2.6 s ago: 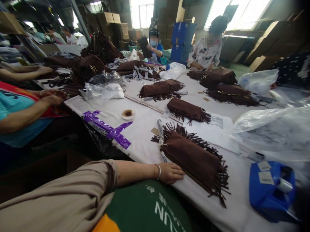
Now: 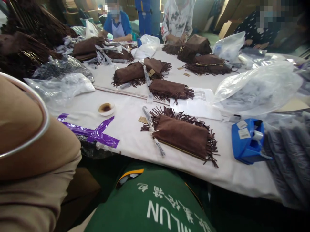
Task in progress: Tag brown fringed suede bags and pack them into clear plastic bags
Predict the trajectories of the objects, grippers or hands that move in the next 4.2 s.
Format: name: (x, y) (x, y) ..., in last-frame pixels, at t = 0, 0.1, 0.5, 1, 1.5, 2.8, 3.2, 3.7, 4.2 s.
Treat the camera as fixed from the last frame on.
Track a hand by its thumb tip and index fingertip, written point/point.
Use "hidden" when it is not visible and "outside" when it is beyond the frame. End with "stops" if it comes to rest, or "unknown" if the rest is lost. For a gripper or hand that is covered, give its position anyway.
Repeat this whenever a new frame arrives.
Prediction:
brown fringed suede bag: (181, 135) (181, 135) (181, 135) (183, 137) (185, 138) (184, 138) (184, 138) (187, 138) (182, 138)

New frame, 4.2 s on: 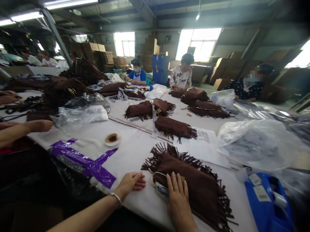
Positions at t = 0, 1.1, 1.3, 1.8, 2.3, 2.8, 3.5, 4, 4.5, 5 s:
brown fringed suede bag: (188, 185) (191, 189) (191, 188) (195, 193) (178, 184) (174, 182) (176, 188) (173, 187) (179, 200) (179, 198)
left hand: (145, 170)/(145, 176) (145, 171)/(156, 173) (151, 166)/(164, 170) (175, 180)/(174, 167) (194, 200)/(195, 182) (204, 218)/(219, 215) outside (163, 164)/(163, 160) (168, 150)/(168, 161) (188, 152)/(189, 163)
right hand: (173, 195)/(167, 176) (181, 198)/(169, 177) (180, 198)/(168, 178) (167, 206)/(166, 187) (221, 212)/(222, 198) outside (272, 222)/(241, 191) (194, 195)/(198, 179) (230, 190)/(220, 192) (200, 160)/(192, 164)

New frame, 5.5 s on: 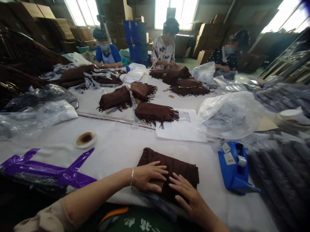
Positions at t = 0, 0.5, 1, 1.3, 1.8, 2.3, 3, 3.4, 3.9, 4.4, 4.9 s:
brown fringed suede bag: (168, 174) (167, 183) (166, 178) (169, 180) (168, 180) (167, 176) (160, 167) (165, 168) (170, 166) (168, 166) (166, 166)
left hand: (160, 195)/(169, 182) (144, 207)/(154, 188) (152, 198)/(160, 186) (150, 201)/(157, 185) (125, 166)/(128, 156) (156, 166)/(160, 154) (126, 152)/(128, 151) (90, 140)/(89, 143) (170, 137)/(171, 137) (170, 130)/(168, 131) (178, 119)/(177, 120)
right hand: (177, 198)/(170, 185) (211, 207)/(211, 191) (195, 184)/(194, 169) (150, 198)/(151, 174) (154, 194)/(152, 174) (172, 165)/(170, 154) (157, 173)/(153, 161) (156, 171)/(153, 158) (155, 171)/(154, 158) unknown

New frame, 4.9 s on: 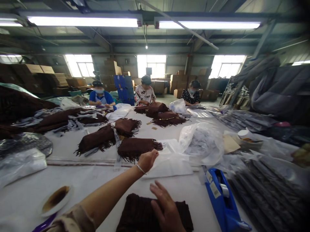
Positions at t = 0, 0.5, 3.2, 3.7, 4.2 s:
brown fringed suede bag: (153, 214) (153, 214) outside outside hidden
clear plastic bag with printed text: (167, 160) (159, 160) outside outside (160, 200)
left hand: (158, 154)/(158, 155) (146, 178)/(147, 174) outside (95, 231)/(105, 207) (101, 199)/(109, 182)
right hand: (154, 201)/(150, 186) (184, 186)/(175, 177) unknown

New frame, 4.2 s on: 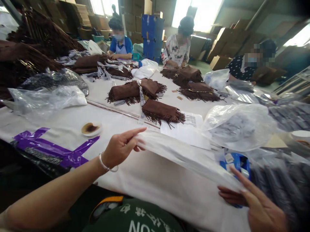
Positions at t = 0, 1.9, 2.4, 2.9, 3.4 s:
clear plastic bag with printed text: (189, 158) (169, 167) (169, 170) stops
right hand: (233, 190)/(226, 175) (198, 206)/(201, 195) (201, 208)/(195, 192) (203, 211)/(194, 194) (201, 210)/(199, 191)

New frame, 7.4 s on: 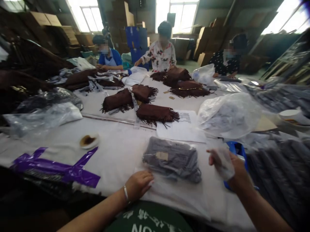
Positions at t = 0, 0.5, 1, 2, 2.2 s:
brown fringed suede bag: (171, 160) (171, 160) (171, 160) (178, 164) (177, 164)
clear plastic bag with printed text: (171, 168) (170, 167) (171, 168) (178, 165) (177, 164)
left hand: (151, 185)/(155, 181) (156, 185)/(164, 179) (134, 193)/(151, 182) (162, 182)/(171, 172) (165, 192)/(177, 184)

